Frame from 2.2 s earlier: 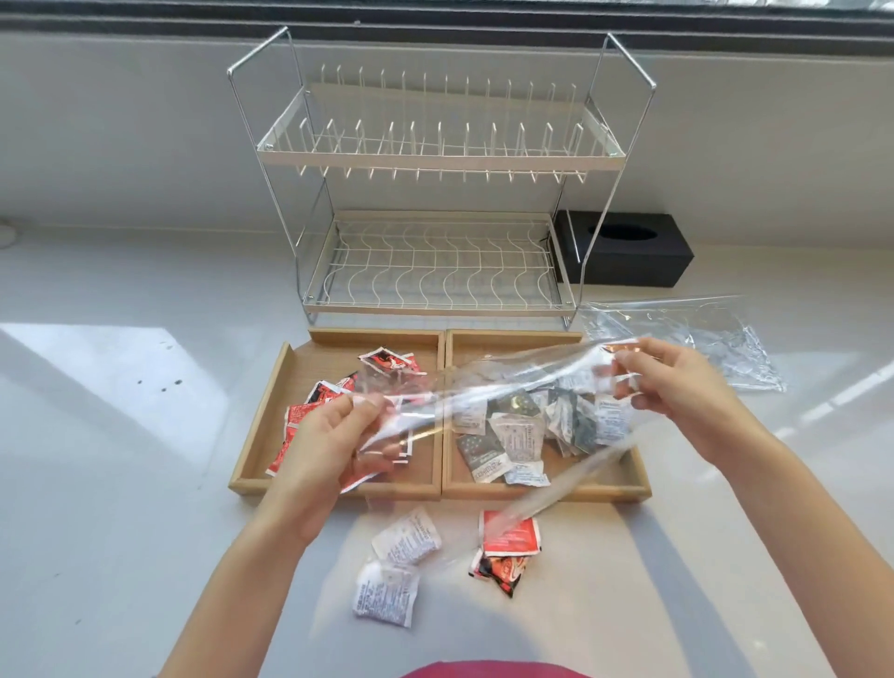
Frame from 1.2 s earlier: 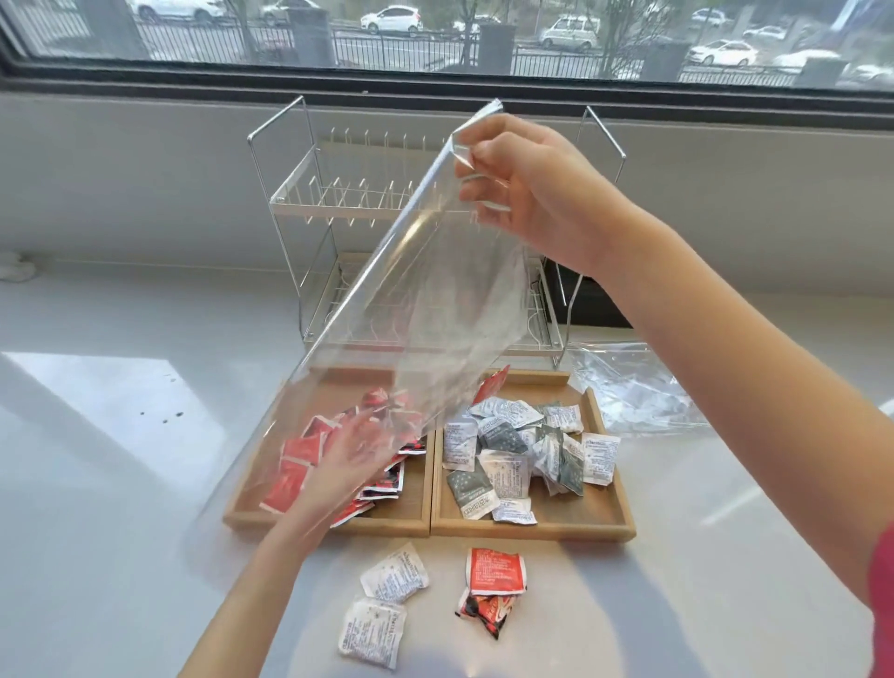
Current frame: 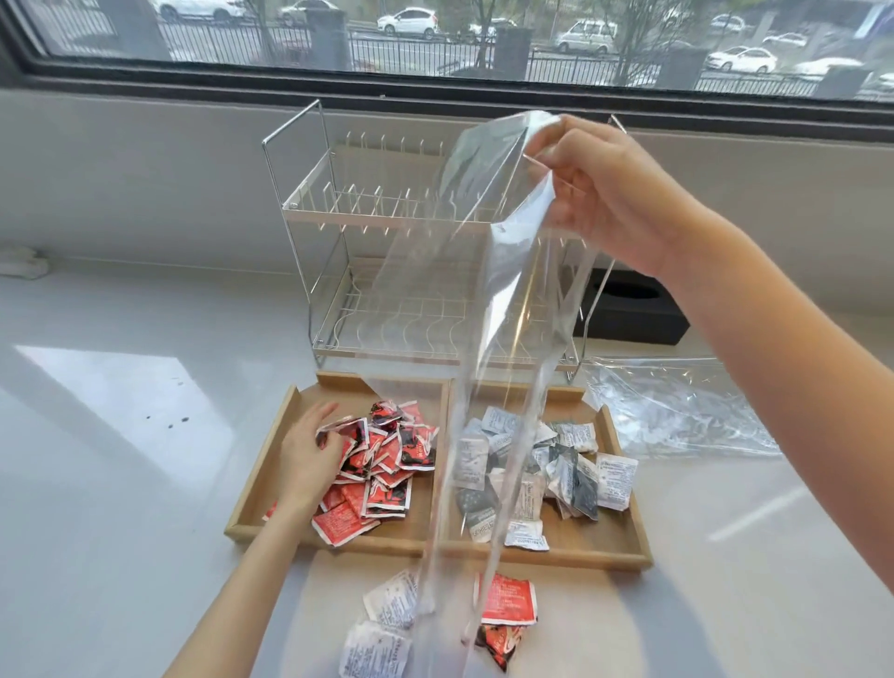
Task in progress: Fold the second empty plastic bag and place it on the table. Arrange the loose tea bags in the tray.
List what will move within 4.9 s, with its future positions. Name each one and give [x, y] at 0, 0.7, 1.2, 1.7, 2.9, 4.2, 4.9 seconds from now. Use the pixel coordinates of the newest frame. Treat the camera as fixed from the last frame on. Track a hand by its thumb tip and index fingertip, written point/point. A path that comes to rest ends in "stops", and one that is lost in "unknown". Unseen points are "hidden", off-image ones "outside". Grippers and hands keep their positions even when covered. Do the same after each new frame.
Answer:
clear plastic bag: [482, 335] [503, 310] [505, 276] [517, 335] [735, 427] [666, 420] [685, 409]
red and black tea bag with white edges: [335, 431] [328, 404] stops
left hand: [333, 430]/[344, 407] [407, 401]/[417, 367] [380, 322]/[397, 319] [408, 384]/[399, 288] [642, 353]/[666, 351] [644, 384]/[619, 354] [616, 435]/[601, 396]
right hand: [538, 169]/[531, 159] [628, 291]/[614, 285] [642, 333]/[629, 335] [658, 361]/[654, 313] [828, 363]/[812, 358] [701, 383]/[706, 353] [680, 451]/[682, 399]

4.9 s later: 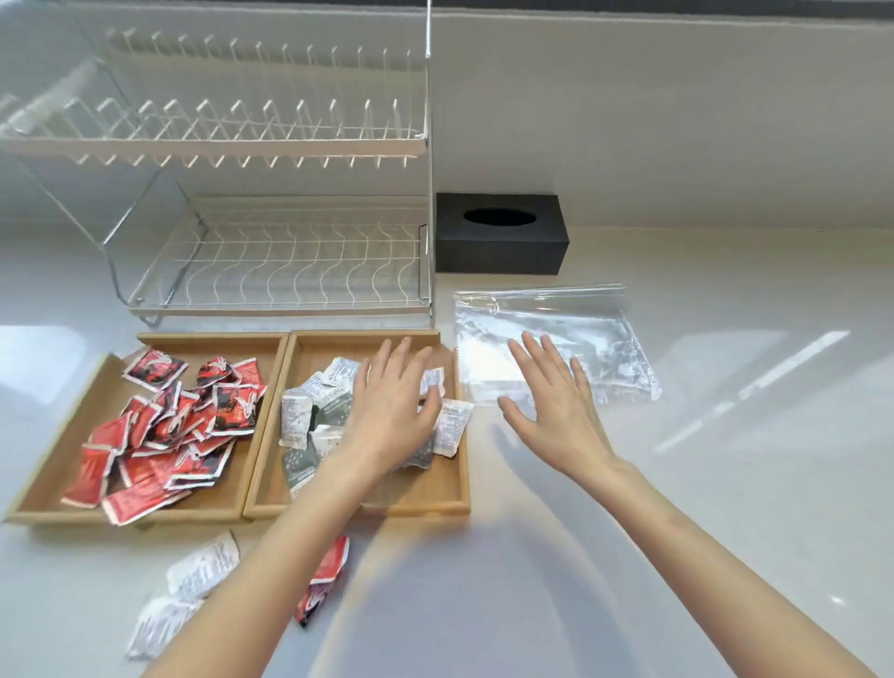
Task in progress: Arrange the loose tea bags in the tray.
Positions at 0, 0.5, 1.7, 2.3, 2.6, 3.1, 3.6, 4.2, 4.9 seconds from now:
red tea bag: [331, 559] [331, 559] [270, 477] [217, 433] [205, 441] [217, 446] stops
red and black tea bag: [313, 598] [313, 598] [215, 510] [158, 439] [162, 446] stops
white tea bag: [203, 566] [203, 566] [203, 566] [203, 566] [203, 566] [203, 566] [207, 582] [293, 483] [365, 455]
white tea bag: [161, 626] [161, 626] [161, 626] [161, 626] [161, 626] [161, 626] [163, 624] [224, 509] [316, 458]
left hand: [434, 381]/[427, 339] [279, 511]/[283, 475] [201, 522]/[179, 504] [153, 456]/[146, 424] [166, 460]/[156, 419] [184, 612]/[175, 566] [174, 599]/[158, 600] [208, 500]/[223, 495] [303, 464]/[321, 417]
right hand: [503, 393]/[510, 336] [339, 554]/[326, 506] [258, 481]/[254, 471] [204, 444]/[212, 422] [197, 445]/[213, 413] [195, 575]/[186, 535] [206, 574]/[221, 548] [280, 478]/[294, 465] [364, 444]/[377, 426]

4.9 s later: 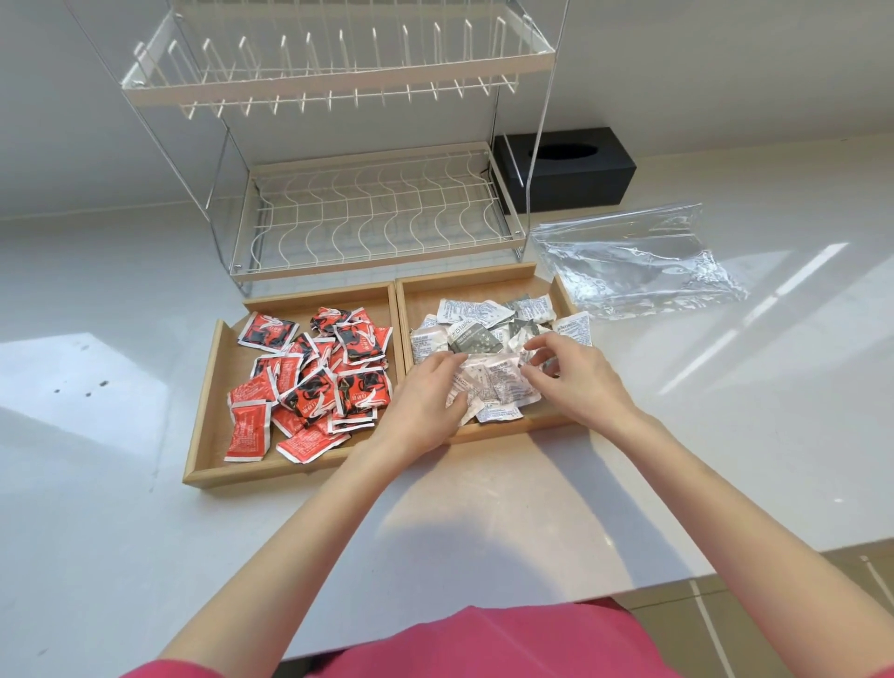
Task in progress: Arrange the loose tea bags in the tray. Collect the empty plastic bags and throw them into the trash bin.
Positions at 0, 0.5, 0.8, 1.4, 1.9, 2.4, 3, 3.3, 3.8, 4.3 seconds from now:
clear plastic bag: [633, 261] [633, 261] [633, 261] [633, 261] [613, 272] [627, 295] [660, 344] [642, 427] [536, 677] outside
folded clear plastic bag: [637, 270] [637, 270] [637, 270] [637, 270] [612, 279] [624, 306] [653, 353] [634, 437] outside outside
white tea bag: [514, 375] [503, 378] stops
white tea bag: [468, 384] [447, 396] stops
left hand: [465, 388]/[465, 346] [556, 333]/[553, 310] [611, 312]/[599, 291] [648, 315]/[629, 324] [646, 288]/[619, 291] [632, 281]/[625, 282] [631, 336]/[624, 330] [616, 442]/[607, 422] outside outside
right hand: [522, 360]/[523, 345] [625, 329]/[613, 290] [694, 310]/[676, 272] [671, 241]/[656, 210] [633, 256]/[630, 223] [662, 263]/[664, 253] [725, 315]/[728, 320] [704, 400]/[713, 403] [616, 671]/[611, 668] outside

